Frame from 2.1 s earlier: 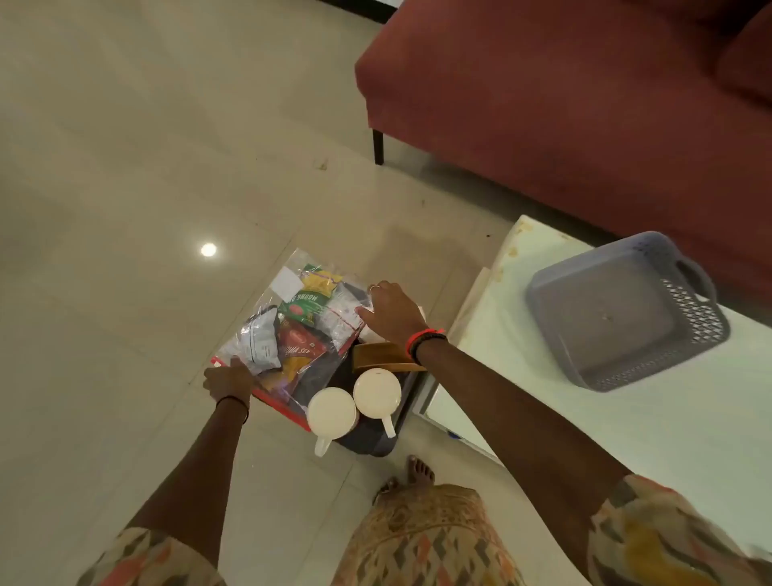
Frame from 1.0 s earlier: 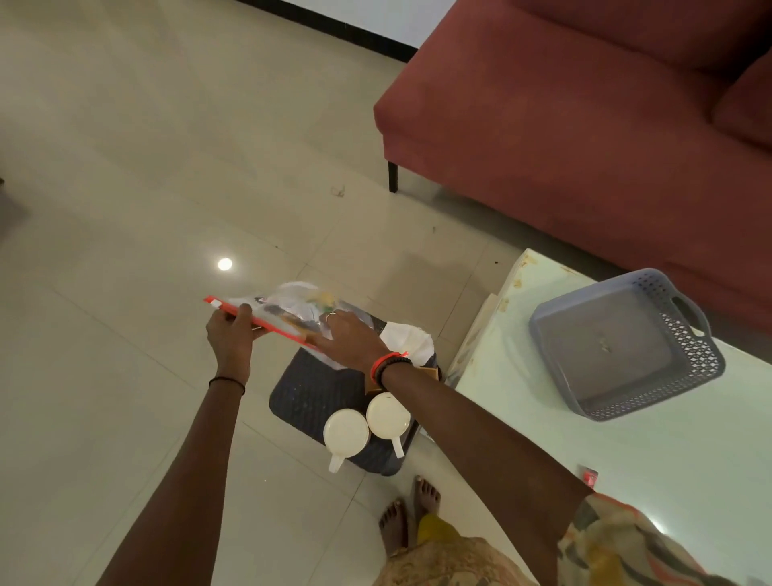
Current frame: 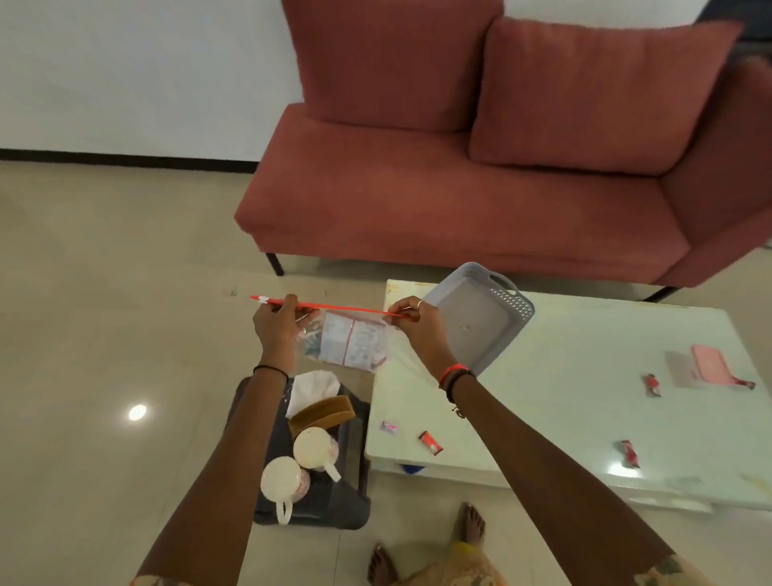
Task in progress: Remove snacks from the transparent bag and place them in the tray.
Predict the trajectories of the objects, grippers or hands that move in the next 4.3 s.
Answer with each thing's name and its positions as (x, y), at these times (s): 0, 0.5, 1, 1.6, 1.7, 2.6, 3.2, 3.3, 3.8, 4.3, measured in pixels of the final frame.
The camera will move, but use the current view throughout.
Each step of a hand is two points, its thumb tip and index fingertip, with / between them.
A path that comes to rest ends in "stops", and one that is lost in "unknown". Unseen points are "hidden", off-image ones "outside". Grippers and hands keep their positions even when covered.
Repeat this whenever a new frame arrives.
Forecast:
clear zip bag with red seal: (341, 335) (495, 314) (574, 282) (567, 254) (560, 251) (520, 238) (522, 245) (531, 244) (539, 251) (561, 285)
red and white snack packet: (352, 341) (505, 324) (590, 293) (567, 265) (564, 262) (520, 257) (518, 264) (524, 265) (535, 276) (565, 297)
left hand: (301, 297)/(305, 303) (411, 293)/(416, 294) (485, 268)/(480, 266) (560, 211)/(549, 216) (556, 209)/(543, 217) (502, 183)/(494, 187) (503, 184)/(498, 183) (507, 184)/(502, 181) (504, 190)/(495, 189) (535, 272)/(526, 299)
right hand: (396, 317)/(395, 316) (527, 283)/(524, 280) (626, 247)/(622, 241) (596, 213)/(591, 201) (567, 206)/(561, 198) (557, 215)/(551, 213) (580, 236)/(583, 237) (579, 225)/(582, 230) (567, 224)/(561, 221) (557, 242)/(559, 249)

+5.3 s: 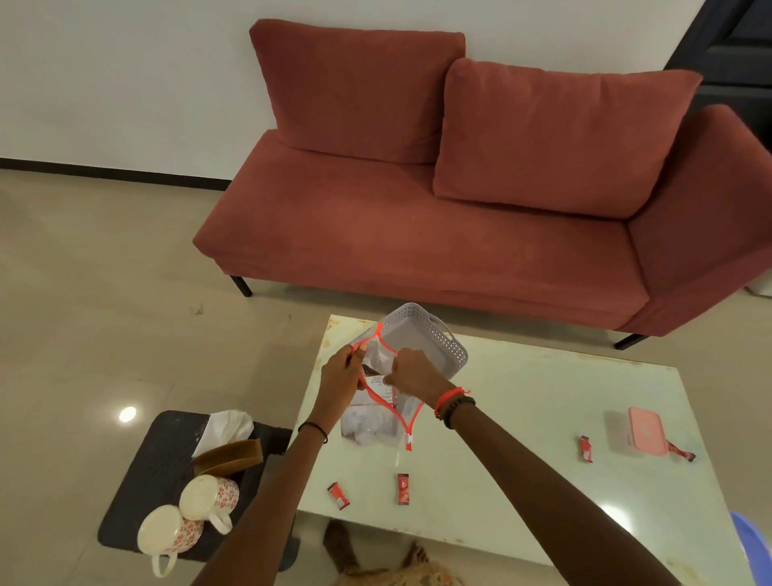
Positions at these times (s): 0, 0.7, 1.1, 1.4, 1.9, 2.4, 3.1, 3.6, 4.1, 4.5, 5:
clear zip bag with red seal: (380, 399) (341, 360) (334, 328) (341, 302) (342, 291) (339, 295) (345, 303) (370, 351) (375, 355) (362, 337) (354, 324)
red and white snack packet: (376, 394) (344, 368) (339, 316) (370, 267) (420, 314) (417, 320) stops
green and white snack packet: hidden hidden hidden (327, 292) (326, 296) (327, 290) (330, 293) (343, 308) (355, 322) (365, 333) (425, 273)
salted peanuts packet: hidden hidden hidden (340, 294) (333, 288) (336, 296) (342, 301) hidden hidden hidden (349, 320)
left hand: (360, 345)/(361, 363) (324, 316)/(324, 331) (321, 284)/(315, 302) (325, 263)/(322, 281) (320, 255)/(319, 276) (318, 262)/(319, 281) (326, 270)/(325, 290) (355, 313)/(354, 326) (361, 319)/(358, 330) (345, 302)/(342, 318) (331, 287)/(329, 308)
right hand: (388, 370)/(393, 377) (339, 360)/(344, 366) (350, 308)/(349, 310) (394, 263)/(390, 265) (435, 308)/(434, 309) (430, 312)/(430, 315) (378, 271)/(376, 271) unknown

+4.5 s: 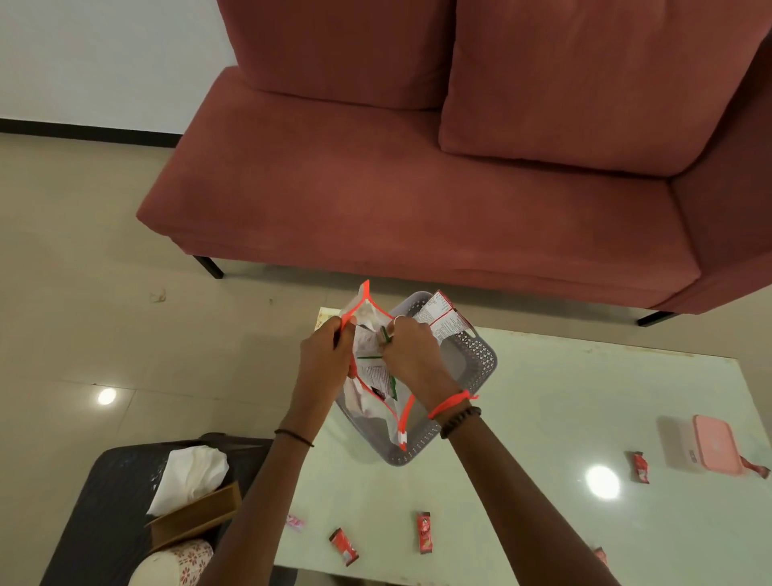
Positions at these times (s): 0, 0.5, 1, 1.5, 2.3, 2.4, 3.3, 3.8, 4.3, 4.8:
clear zip bag with red seal: (375, 372) (360, 348) (353, 329) (352, 332) (361, 382) (366, 390) (365, 448) (323, 392) (308, 352) (305, 326)
green and white snack packet: (376, 360) (468, 271) (463, 353) (463, 349) (470, 348) stops
salted peanuts packet: hidden (352, 343) (351, 335) (348, 335) (355, 367) (357, 377) (336, 372) (324, 369) (422, 295) (421, 333)
left hand: (346, 317)/(345, 347) (322, 295)/(322, 324) (313, 288)/(316, 317) (315, 290)/(318, 319) (326, 332)/(325, 362) (334, 341)/(333, 371) (335, 377)/(336, 394) (292, 327)/(290, 358) (279, 299)/(282, 321) (280, 280)/(282, 307)
right hand: (392, 332)/(393, 333) (499, 259)/(501, 247) (473, 337)/(470, 331) (477, 331)/(473, 328) (373, 356)/(368, 371) (361, 363)/(363, 381) (343, 389)/(345, 392) (324, 348)/(328, 342) (442, 289)/(451, 281) (425, 325)/(430, 315)

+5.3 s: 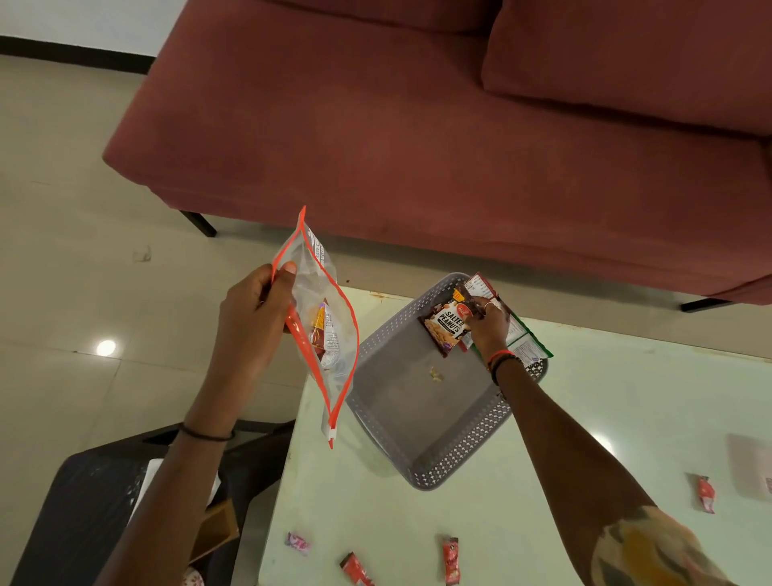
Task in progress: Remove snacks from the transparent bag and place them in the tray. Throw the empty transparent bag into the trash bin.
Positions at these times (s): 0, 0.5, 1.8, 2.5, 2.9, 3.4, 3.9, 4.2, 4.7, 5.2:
clear zip bag with red seal: (320, 326) (319, 337) (488, 543) (406, 511) (438, 487) (369, 454) (368, 408) (377, 407) (408, 444) outside
orange and white snack packet: (322, 331) (320, 338) hidden (388, 472) (359, 454) (513, 304) (498, 365) (493, 363) (498, 368) (498, 368)
left hand: (288, 265)/(289, 299) (286, 275)/(293, 310) (434, 435)/(424, 457) (369, 383)/(367, 419) (337, 391)/(357, 401) (337, 355)/(324, 397) (326, 326)/(320, 366) (337, 331)/(333, 369) (388, 364)/(393, 402) unknown
right hand: (463, 313)/(469, 302) (474, 312)/(485, 304) unknown

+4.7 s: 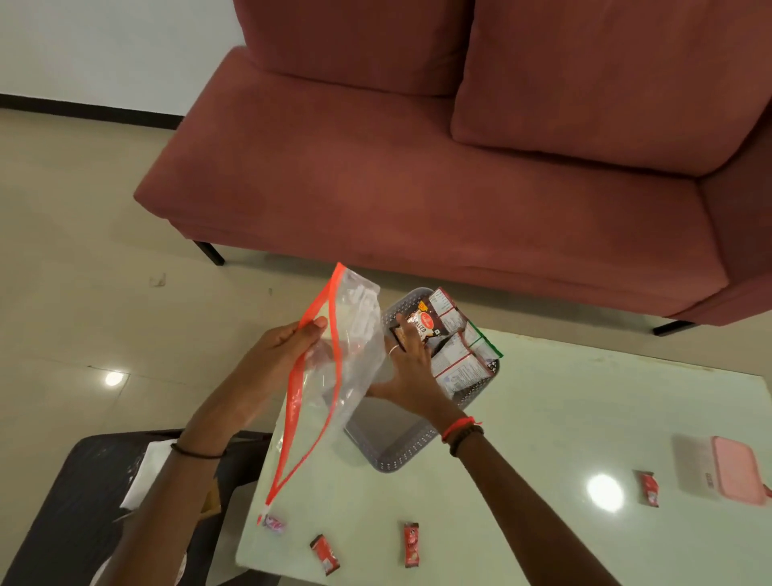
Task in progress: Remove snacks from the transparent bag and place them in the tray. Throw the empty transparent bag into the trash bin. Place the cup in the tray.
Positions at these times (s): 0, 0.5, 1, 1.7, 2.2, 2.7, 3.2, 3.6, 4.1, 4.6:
clear zip bag with red seal: (330, 369) (378, 467) outside outside outside outside outside outside outside outside
right hand: (358, 386)/(375, 335) (453, 418)/(418, 401) outside outside outside outside outside outside outside outside

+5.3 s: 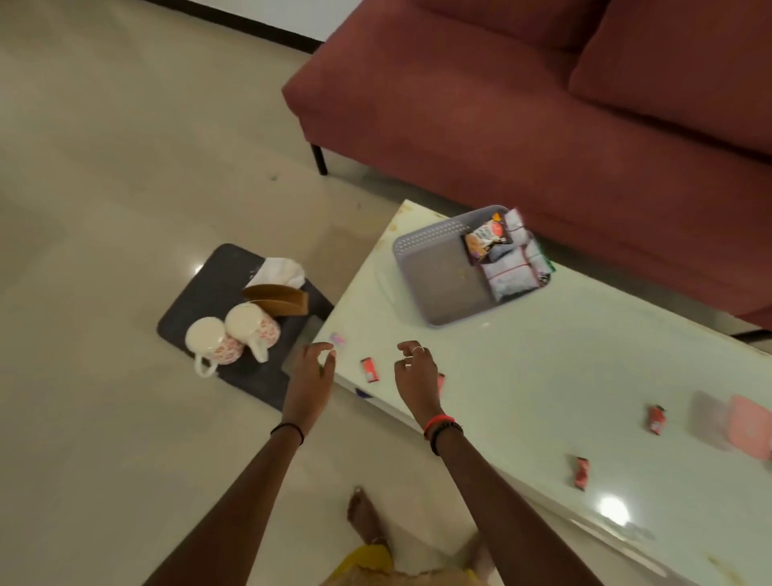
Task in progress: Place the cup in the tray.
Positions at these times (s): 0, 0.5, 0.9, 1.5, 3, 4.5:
white floral cup: (212, 341) (212, 341) (211, 336) (212, 338) (407, 239) (461, 242)
white floral cup: (252, 326) (252, 326) (242, 324) (247, 328) (472, 266) (474, 277)
left hand: (330, 353)/(333, 347) (216, 349)/(200, 326) (227, 349)/(192, 316) (230, 351)/(199, 325) (407, 258)/(409, 218) (464, 234)/(459, 217)
right hand: (407, 367)/(399, 351) (270, 335)/(278, 315) (236, 338)/(249, 296) (243, 341)/(240, 301) (450, 264)/(494, 251) (461, 278)/(494, 267)

